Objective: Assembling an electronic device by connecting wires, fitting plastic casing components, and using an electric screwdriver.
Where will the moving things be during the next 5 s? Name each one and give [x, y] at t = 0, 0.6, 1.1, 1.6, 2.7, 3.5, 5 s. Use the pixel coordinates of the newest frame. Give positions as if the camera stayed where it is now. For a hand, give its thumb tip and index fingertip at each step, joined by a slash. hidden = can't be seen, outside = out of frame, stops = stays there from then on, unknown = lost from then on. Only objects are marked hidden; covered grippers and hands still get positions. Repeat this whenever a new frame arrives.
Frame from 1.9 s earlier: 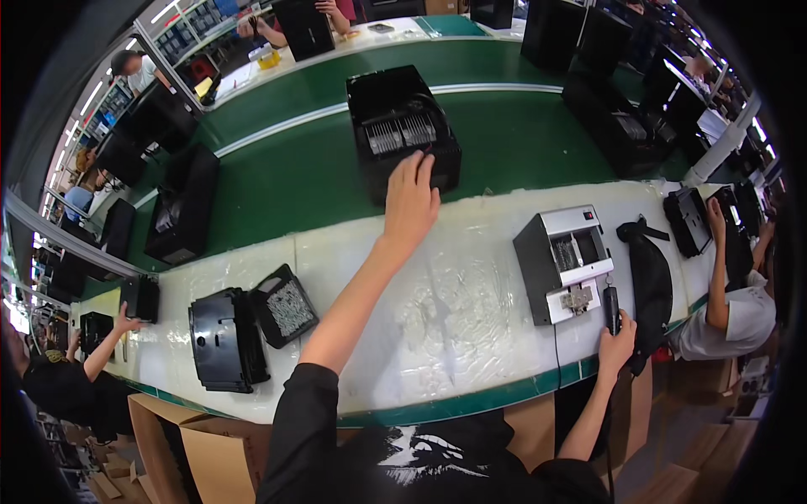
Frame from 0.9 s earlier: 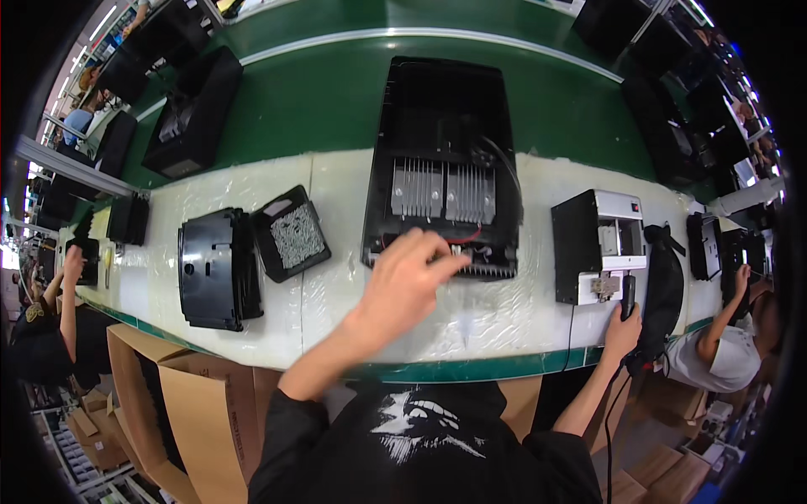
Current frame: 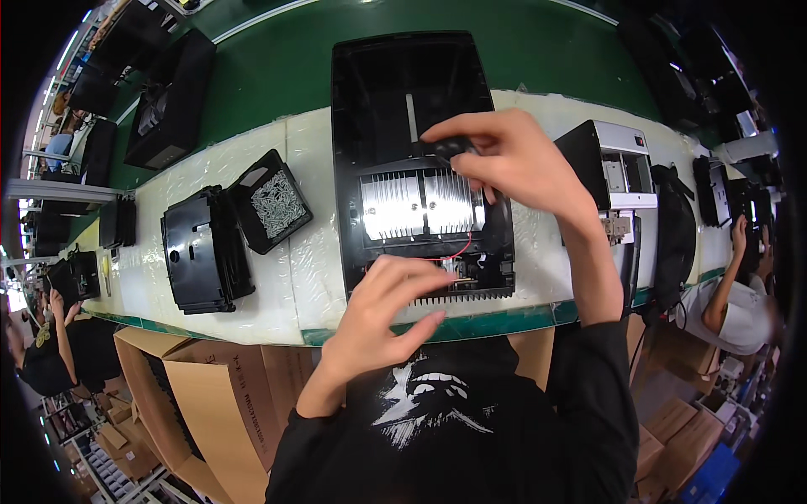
black device housing with heatsinks: [420, 170] [413, 167] [406, 167] [421, 164] [423, 169] [432, 185] [432, 185]
bundled black power cord: [456, 151] [481, 196] [592, 172] [533, 290] [533, 300] [534, 329] [536, 316]
black plastic panel: [198, 251] [198, 251] [198, 251] [198, 251] [198, 251] [198, 251] [443, 143]
left hand: [438, 313]/[450, 277] [508, 294]/[516, 286] [505, 282]/[508, 260] [496, 293]/[515, 271] [489, 282]/[497, 270] [243, 236]/[181, 212] [326, 186]/[335, 122]
right hand: [448, 174]/[429, 128] [543, 190]/[543, 135] [524, 100]/[535, 72] [549, 325]/[586, 273] [521, 281]/[523, 281] [553, 251]/[552, 257] [490, 157]/[512, 136]

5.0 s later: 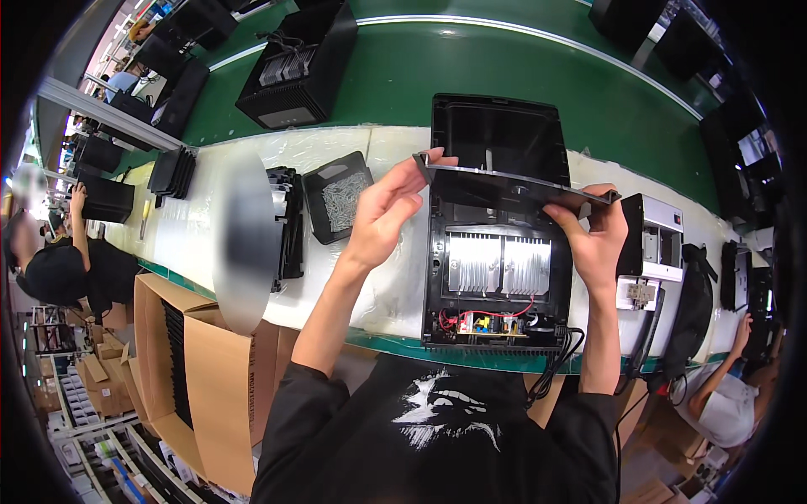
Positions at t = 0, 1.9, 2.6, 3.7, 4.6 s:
black electric screwdriver: [641, 343] [641, 343] [676, 367] [699, 434] [714, 408]
black plastic panel: [517, 189] [507, 207] stops
left hand: [417, 200]/[437, 147] [459, 213]/[489, 200] [565, 327]/[604, 332] [570, 384]/[599, 374] [418, 294]/[406, 223]
right hand: [555, 211]/[577, 197] [670, 323]/[680, 326] [651, 373]/[672, 372] [702, 486]/[719, 444] unknown

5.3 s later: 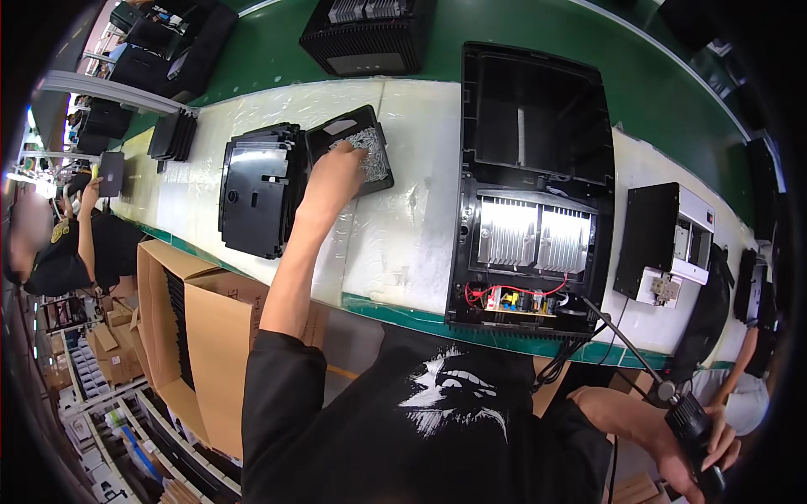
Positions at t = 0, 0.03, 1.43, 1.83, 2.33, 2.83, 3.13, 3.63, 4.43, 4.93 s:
black electric screwdriver: [694, 435] [693, 437] [688, 429] [688, 424] [689, 425] [688, 423] [688, 422] [689, 439] [682, 460] [689, 451]
small silver screws: hidden hidden hidden hidden hidden [368, 134] [373, 133] [485, 245] [547, 316] [532, 283]
left hand: [359, 174]/[364, 151] [362, 171]/[366, 150] [365, 158]/[365, 143] [368, 155]/[369, 147] [370, 151]/[370, 138] [366, 145]/[366, 132] [369, 144]/[369, 132] [471, 253]/[476, 236] [526, 313]/[539, 309] [517, 283]/[531, 272]

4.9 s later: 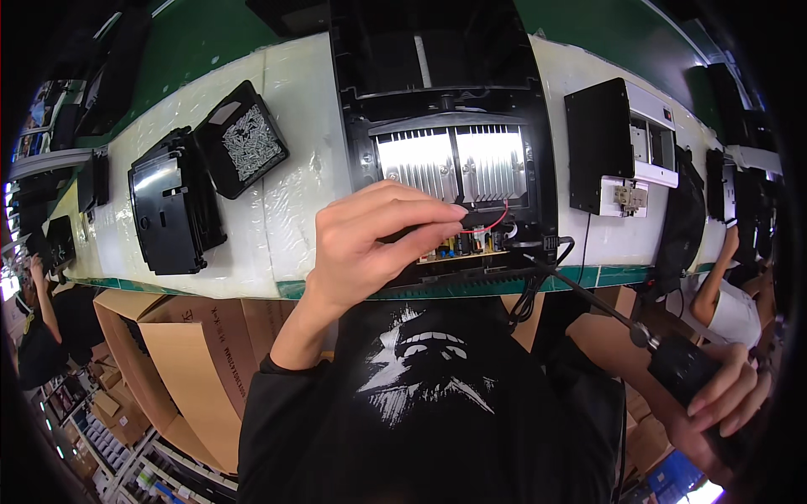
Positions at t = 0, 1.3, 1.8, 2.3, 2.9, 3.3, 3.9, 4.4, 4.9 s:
black electric screwdriver: [700, 384] [664, 360] [693, 387] [700, 409] [665, 402] [512, 402] [500, 382] [441, 378] [461, 393]
small silver screws: [464, 223] [476, 196] [416, 216] [436, 266] [422, 262] hidden hidden hidden hidden
left hand: [447, 227]/[458, 210] [449, 207]/[462, 190] [414, 224]/[410, 196] [420, 272]/[419, 254] [400, 303]/[384, 210] [445, 289]/[371, 187] [446, 287]/[374, 191] unknown
right hand: [703, 489]/[726, 434] [631, 459]/[738, 332] [697, 482]/[716, 411] unknown

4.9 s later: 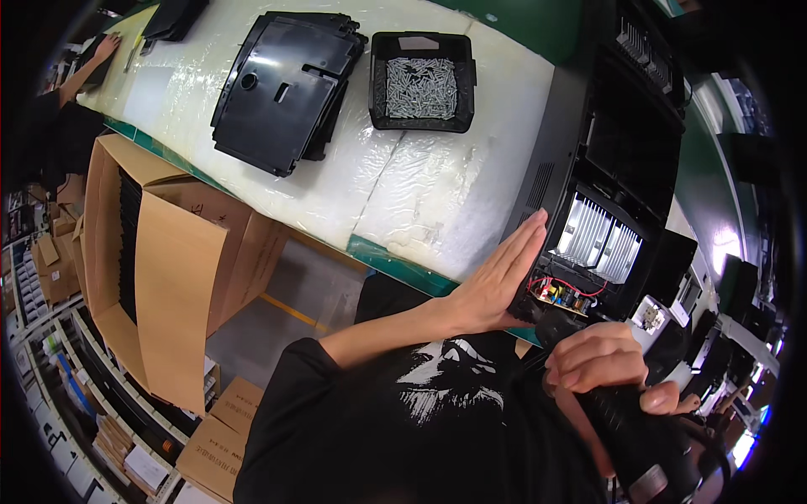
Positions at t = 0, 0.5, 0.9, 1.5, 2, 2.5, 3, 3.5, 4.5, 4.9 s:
black device housing with heatsinks: [595, 195] [600, 197] [600, 197] [600, 197] [600, 197] [600, 197] [600, 197] [601, 202] [575, 235] [575, 235]
black electric screwdriver: [612, 403] [667, 420] [664, 448] [664, 436] [658, 434] [658, 449] [657, 456] [668, 444] [710, 404] [709, 340]
small silver screws: hidden hidden hidden hidden [487, 108] [582, 263] [588, 277] hidden hidden [567, 274]
left hand: [537, 319]/[544, 225] [518, 287]/[533, 202] [421, 103]/[434, 80] [422, 92]/[417, 83] [490, 123]/[486, 119] [564, 257]/[595, 250] [577, 272]/[592, 267] [564, 352]/[584, 340] [552, 314]/[570, 305] [553, 280]/[575, 265]
right hand: [632, 423]/[583, 391] [649, 497]/[728, 405] outside/[694, 461] [670, 491]/[696, 456] [655, 501]/[698, 472] outside/[664, 481] outside/[690, 494] outside/[685, 477] unknown

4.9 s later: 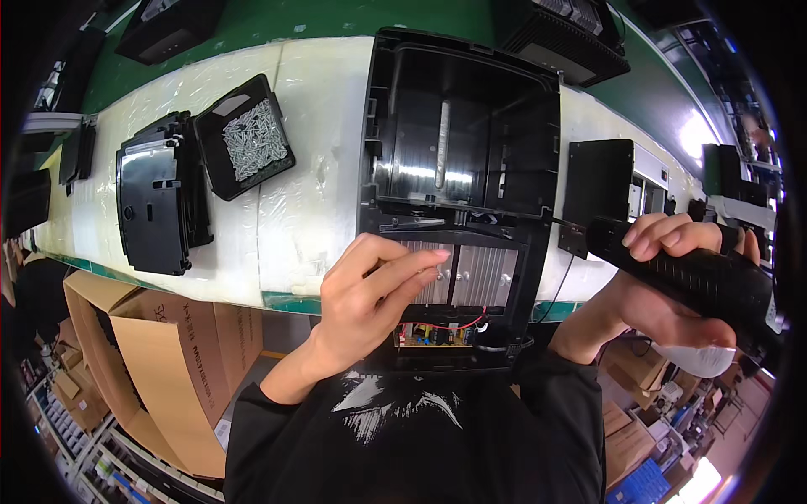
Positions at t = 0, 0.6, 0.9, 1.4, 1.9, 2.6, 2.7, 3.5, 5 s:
black electric screwdriver: [675, 271] [664, 245] [662, 243] [662, 243] [667, 242] [667, 262] [670, 263] [670, 238] [683, 247]
small silver screws: [435, 262] [427, 270] [421, 271] [423, 269] [420, 263] hidden hidden hidden hidden
right hand: [717, 389]/[752, 230] [713, 354]/[735, 198] [716, 347]/[729, 195] [714, 343]/[728, 189] [716, 346]/[727, 169] [710, 388]/[705, 213] [715, 384]/[709, 205] [713, 291]/[686, 168] [706, 317]/[699, 197]

